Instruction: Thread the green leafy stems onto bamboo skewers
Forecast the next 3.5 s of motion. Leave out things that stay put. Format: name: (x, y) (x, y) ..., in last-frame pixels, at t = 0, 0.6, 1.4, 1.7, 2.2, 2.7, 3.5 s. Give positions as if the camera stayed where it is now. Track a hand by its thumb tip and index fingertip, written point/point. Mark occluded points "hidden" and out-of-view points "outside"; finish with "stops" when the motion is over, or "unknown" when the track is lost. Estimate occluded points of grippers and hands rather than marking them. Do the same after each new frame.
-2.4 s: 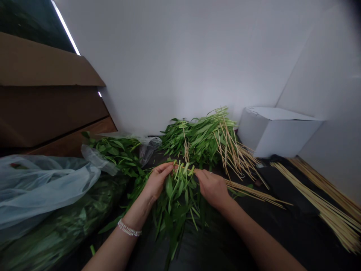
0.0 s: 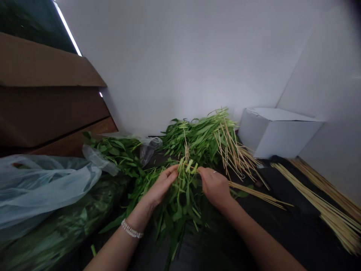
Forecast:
bunch of green leafy stems: (185, 179) (154, 169) (193, 136) (175, 131) (138, 145) (178, 126) (180, 132)
bamboo skewer: (202, 173) (179, 160) (204, 144) (190, 144) (170, 154) (184, 137) (188, 141)
left hand: (180, 172)/(185, 167) (154, 156)/(156, 155) (177, 170)/(182, 165) (184, 171)/(187, 169) (183, 162)/(185, 165) (188, 145)/(188, 148) (194, 196)/(195, 197)
right hand: (203, 174)/(198, 171) (207, 171)/(201, 167) (210, 165)/(208, 169) (203, 170)/(200, 172) (200, 173)/(201, 176) (214, 176)/(210, 176) (207, 171)/(202, 170)

